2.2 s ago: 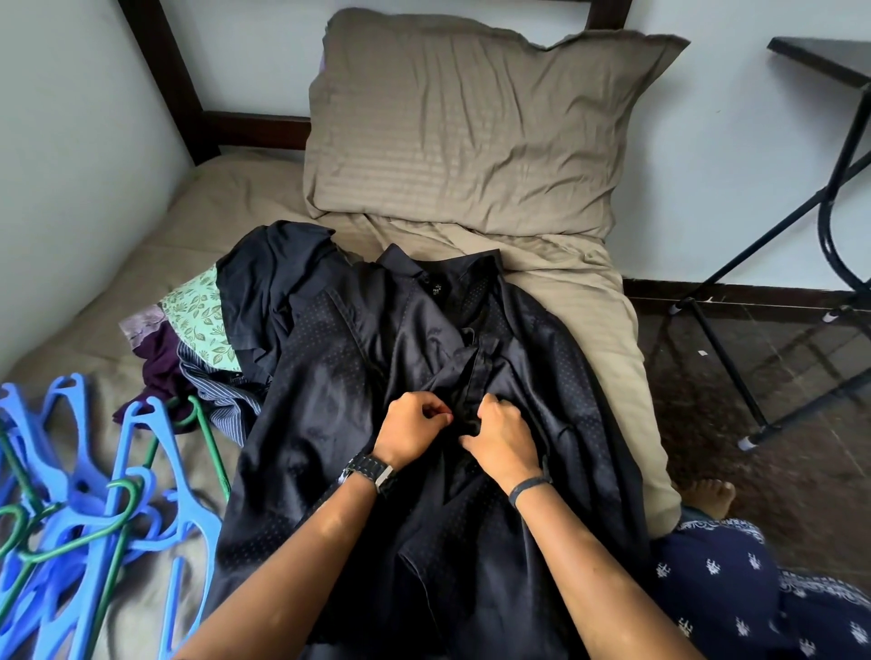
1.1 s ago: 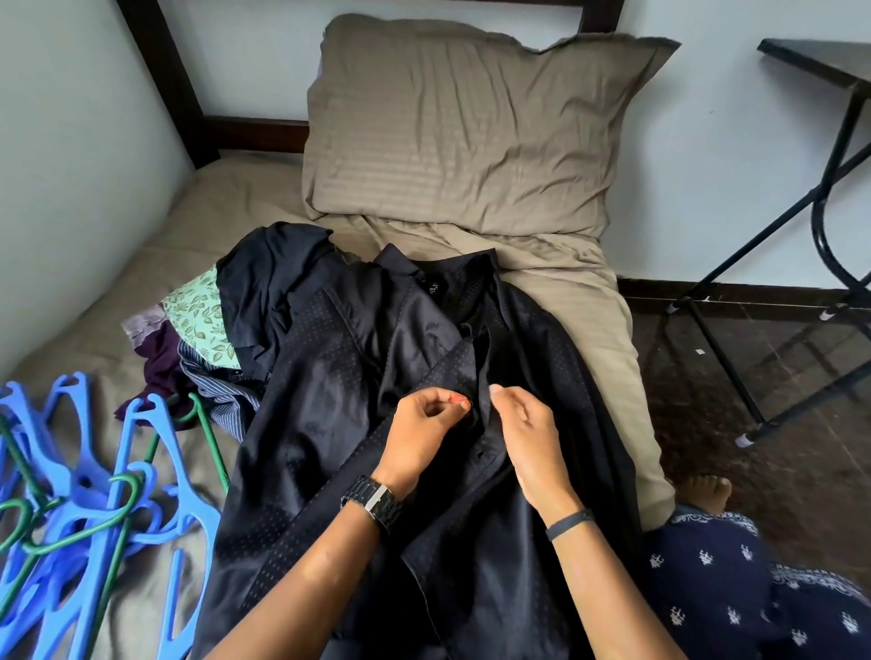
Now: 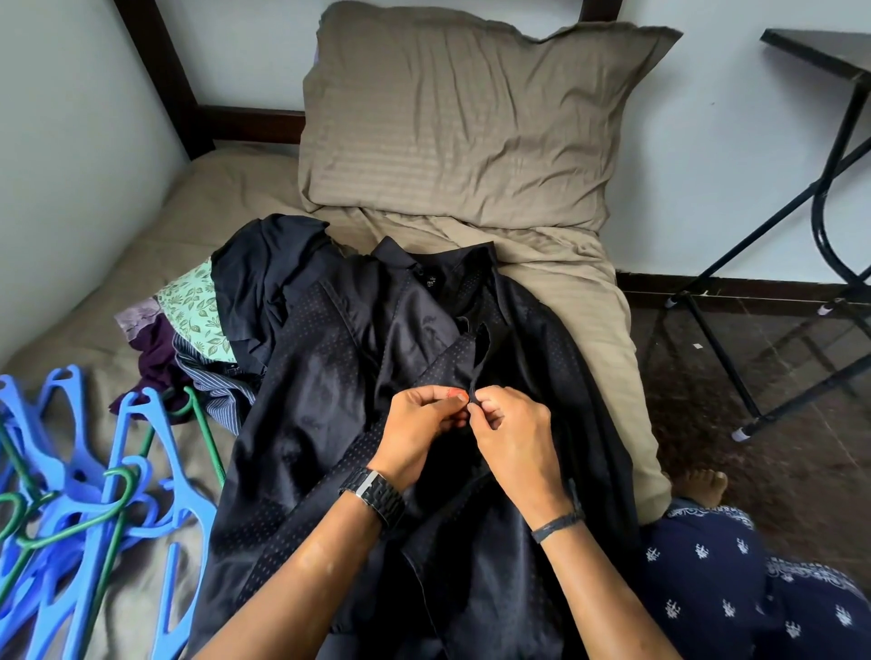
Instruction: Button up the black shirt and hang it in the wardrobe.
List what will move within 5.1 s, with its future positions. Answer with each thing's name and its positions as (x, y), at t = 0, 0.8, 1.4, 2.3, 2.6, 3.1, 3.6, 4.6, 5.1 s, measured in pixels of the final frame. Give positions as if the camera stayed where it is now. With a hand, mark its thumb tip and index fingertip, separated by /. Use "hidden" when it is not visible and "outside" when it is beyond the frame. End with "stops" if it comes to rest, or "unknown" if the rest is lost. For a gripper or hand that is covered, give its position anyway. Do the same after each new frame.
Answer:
black button-up shirt: (438, 465) (441, 467) (440, 468) (438, 444) (438, 447) (436, 462) (439, 462) (437, 468) (445, 470)
left hand: (464, 400)/(472, 400) (464, 395)/(469, 396) (456, 395)/(461, 383) (471, 360)/(461, 349) (470, 360)/(474, 348) (449, 437)/(452, 413) (442, 411)/(430, 405) (448, 428)/(447, 422) (479, 424)/(481, 428)
right hand: (475, 404)/(475, 411) (474, 400)/(476, 410) (473, 399)/(471, 400) (492, 356)/(485, 353) (492, 363)/(488, 353) (462, 437)/(474, 426) (484, 442)/(472, 413) (488, 441)/(483, 443) (499, 432)/(499, 419)

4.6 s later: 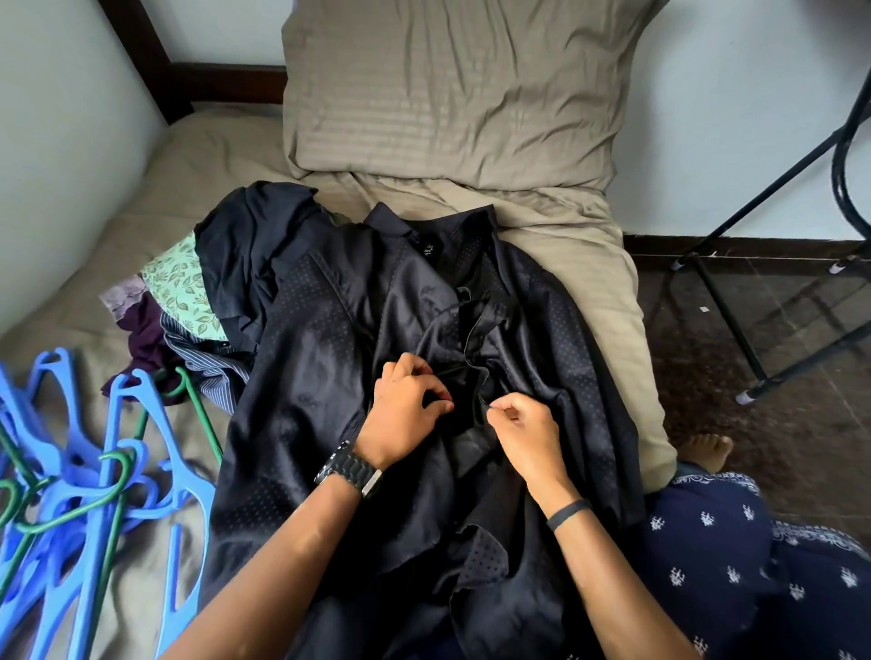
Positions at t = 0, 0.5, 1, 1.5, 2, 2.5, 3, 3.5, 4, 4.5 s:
black button-up shirt: (438, 442) (445, 446) (448, 454) (449, 457) (450, 450) (453, 449) (453, 459) (437, 462) (438, 464) (434, 489)
left hand: (449, 402)/(447, 396) (481, 398)/(482, 403) (478, 403)/(483, 412) (486, 395)/(494, 406) (494, 379)/(479, 363) (496, 374)/(512, 367) (494, 435)/(503, 372) (457, 468)/(473, 441) (440, 444)/(449, 441) (444, 588)/(444, 623)
right hand: (490, 414)/(485, 416) (501, 406)/(501, 393) (490, 404)/(493, 388) (492, 408)/(509, 387) (506, 385)/(525, 369) (506, 376)/(502, 370) (515, 405)/(509, 377) (473, 478)/(468, 439) (503, 458)/(476, 427) (510, 607)/(479, 622)

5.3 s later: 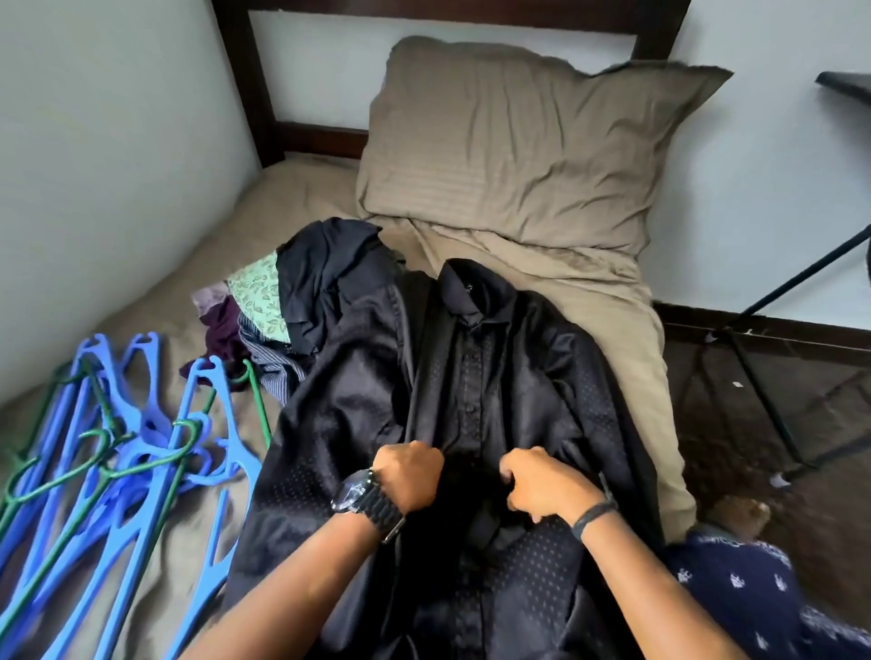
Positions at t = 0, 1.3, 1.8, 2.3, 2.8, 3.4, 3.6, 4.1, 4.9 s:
black button-up shirt: (460, 469) (465, 427) stops
blue plastic hanger: (211, 517) (226, 513) (217, 500) (245, 489) (252, 455) (237, 447) (221, 449) (126, 368) (511, 303)
bunch of blue and green hangers: (84, 483) (72, 548) (61, 540) (62, 516) (45, 529) (160, 339) stops
left hand: (424, 463)/(431, 454) (184, 452)/(144, 430) (162, 460)/(138, 459) (175, 469)/(136, 455) (153, 464)/(118, 464) (158, 408)/(154, 449) (122, 411)/(123, 438) outside/(16, 407) (465, 336)/(467, 334)
right hand: (522, 491)/(515, 484) (225, 453)/(226, 456) (224, 441)/(230, 441) (264, 434)/(272, 435) (281, 411)/(289, 413) (254, 410)/(255, 411) (241, 442)/(249, 427) (241, 458)/(253, 448) (534, 267)/(524, 285)

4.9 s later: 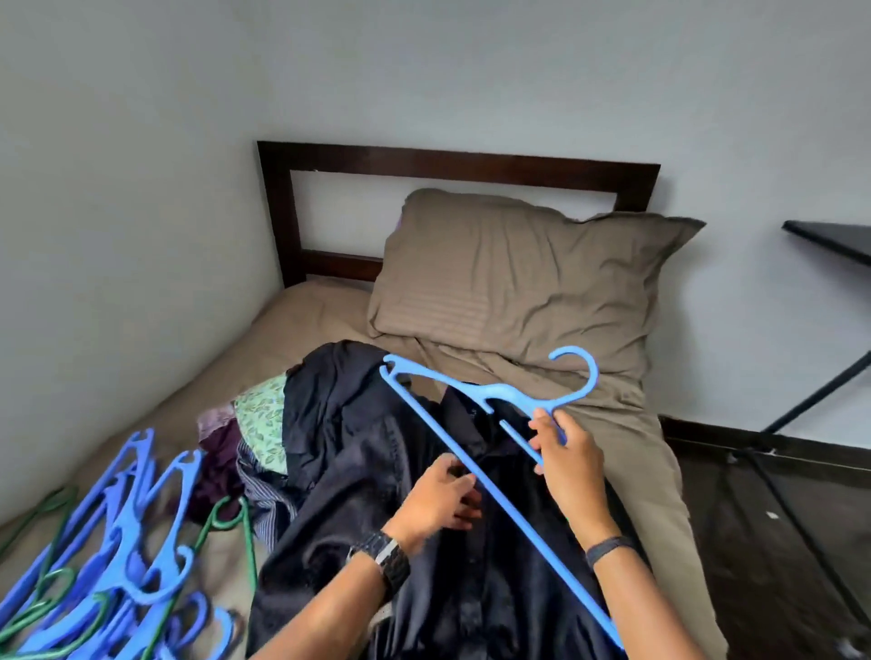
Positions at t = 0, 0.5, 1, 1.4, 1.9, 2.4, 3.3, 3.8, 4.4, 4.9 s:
black button-up shirt: (463, 558) (475, 527) (473, 503) (461, 485) (454, 508) (453, 510) (446, 513) (440, 503) (452, 492) (472, 480)
blue plastic hanger: (517, 442) (575, 429) (552, 406) (493, 381) (459, 364) (460, 366) (438, 365) (438, 360) (448, 368) (466, 358)
left hand: (470, 478)/(472, 477) (452, 412)/(454, 406) (475, 398)/(484, 389) (469, 373)/(468, 353) (451, 346)/(455, 347) (462, 342)/(440, 360) (438, 345)/(412, 359) (438, 340)/(420, 354) (445, 345)/(427, 350) (465, 332)/(448, 345)
right hand: (539, 411)/(529, 428) (576, 400)/(595, 426) (540, 381)/(584, 404) (477, 352)/(512, 377) (542, 413)/(549, 423) (484, 437)/(493, 437) (528, 447)/(529, 433) (491, 446)/(498, 438) (572, 402)/(565, 396) (556, 372)/(562, 370)

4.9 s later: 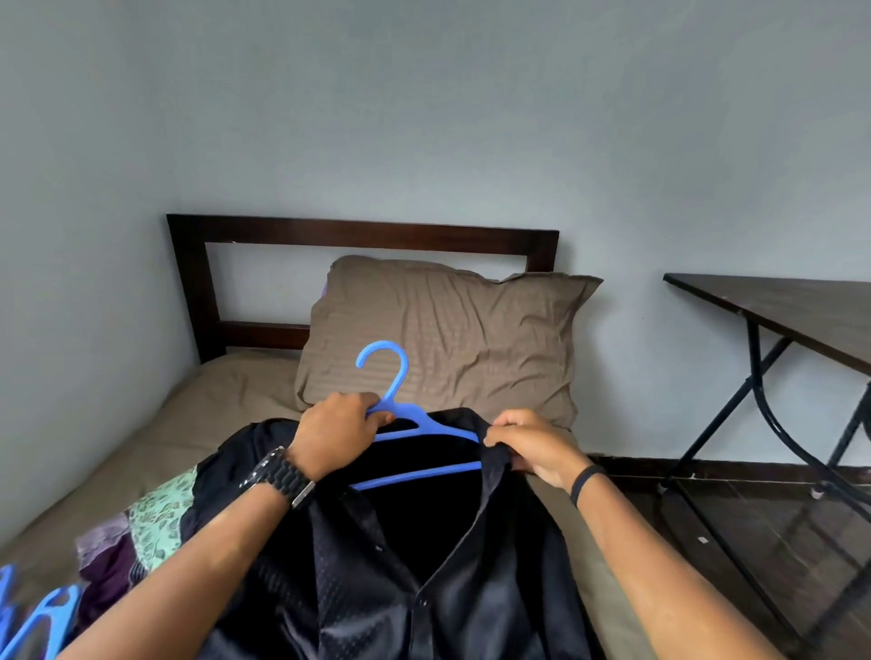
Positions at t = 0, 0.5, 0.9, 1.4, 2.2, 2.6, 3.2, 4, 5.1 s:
black button-up shirt: (408, 572) (439, 574) (424, 564) (415, 576) (400, 604) (404, 610) (400, 621) (403, 626) (403, 614)
blue plastic hanger: (392, 437) (439, 463) (427, 458) (414, 469) stops
left hand: (389, 410)/(373, 425) (439, 442)/(420, 442) (420, 429)/(406, 411) (393, 442)/(395, 439) (395, 543)/(395, 534) (394, 545)/(396, 542) (395, 546)/(396, 548) (388, 550)/(390, 553) (414, 532)/(416, 537)
right hand: (484, 439)/(489, 438) (478, 476)/(484, 464) (456, 479)/(457, 450) (446, 468)/(437, 468) (407, 558)/(421, 542) (401, 553)/(415, 537) (420, 581)/(416, 551) (433, 578)/(431, 559) (426, 530)/(425, 540)

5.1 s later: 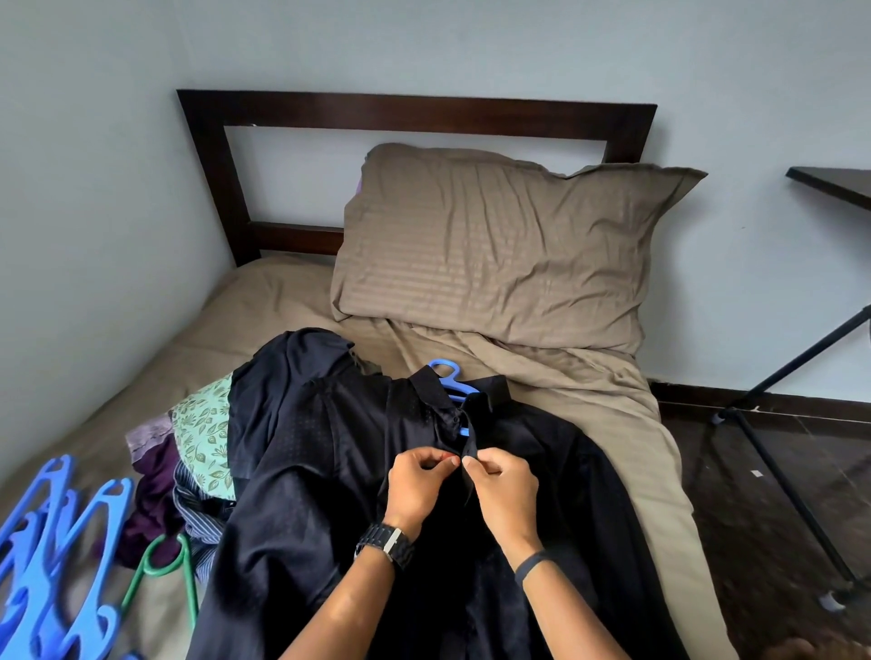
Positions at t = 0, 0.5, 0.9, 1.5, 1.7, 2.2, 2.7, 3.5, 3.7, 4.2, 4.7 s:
black button-up shirt: (442, 538) (440, 538) (443, 539) (440, 540) (443, 541) (443, 543) (440, 543) (443, 545) (442, 545) (438, 520) (443, 510)
left hand: (456, 457)/(457, 463) (450, 456)/(458, 463) (454, 454)/(457, 456) (464, 443)/(474, 463) (473, 444)/(478, 460) (456, 445)/(462, 457) (464, 455)/(457, 445) (457, 443)/(449, 438) (451, 448)/(452, 441) (437, 406)/(445, 403) (456, 404)/(451, 402)
right hand: (469, 458)/(468, 468) (461, 458)/(461, 468) (468, 454)/(457, 462) (466, 459)/(468, 462) (469, 458)/(471, 466) (469, 459)/(462, 458) (469, 457)/(465, 456) (470, 450)/(470, 443) (466, 452)/(462, 449) (464, 424)/(456, 394) (494, 422)/(489, 413)

